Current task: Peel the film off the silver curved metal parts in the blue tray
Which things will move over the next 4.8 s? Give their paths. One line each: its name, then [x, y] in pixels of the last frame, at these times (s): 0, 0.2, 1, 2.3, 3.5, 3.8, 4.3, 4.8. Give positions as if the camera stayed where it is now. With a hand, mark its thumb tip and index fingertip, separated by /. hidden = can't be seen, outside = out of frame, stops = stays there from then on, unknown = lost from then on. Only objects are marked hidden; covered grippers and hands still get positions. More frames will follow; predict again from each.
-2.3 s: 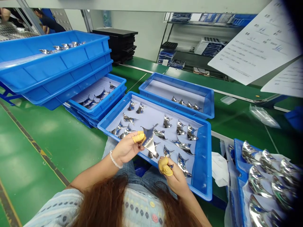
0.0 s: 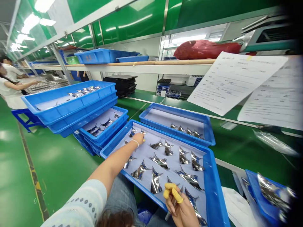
silver curved metal part: [143, 134] [143, 134] [165, 191] [158, 183] [163, 179] [167, 187] [157, 141] [148, 137]
thin gray pen-like tool: [173, 205] hidden hidden [185, 214] hidden hidden [174, 195] [172, 203]
left hand: [147, 139]/[145, 136] [146, 135]/[144, 134] [161, 191]/[164, 182] [155, 177]/[152, 179] [154, 183]/[157, 178] [157, 192]/[157, 191] [149, 147]/[150, 144] [150, 137]/[149, 135]

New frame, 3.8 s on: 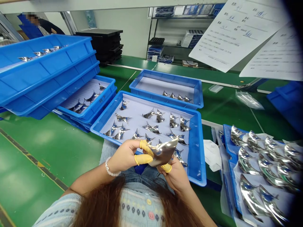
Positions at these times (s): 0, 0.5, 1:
silver curved metal part: [163, 152] [150, 110] [140, 108]
thin gray pen-like tool: hidden [167, 154] [165, 161]
left hand: [153, 159]/[153, 156] [142, 117]/[143, 114] [142, 108]/[140, 106]
right hand: [159, 162]/[161, 163] [160, 151]/[155, 150] [161, 151]/[155, 151]

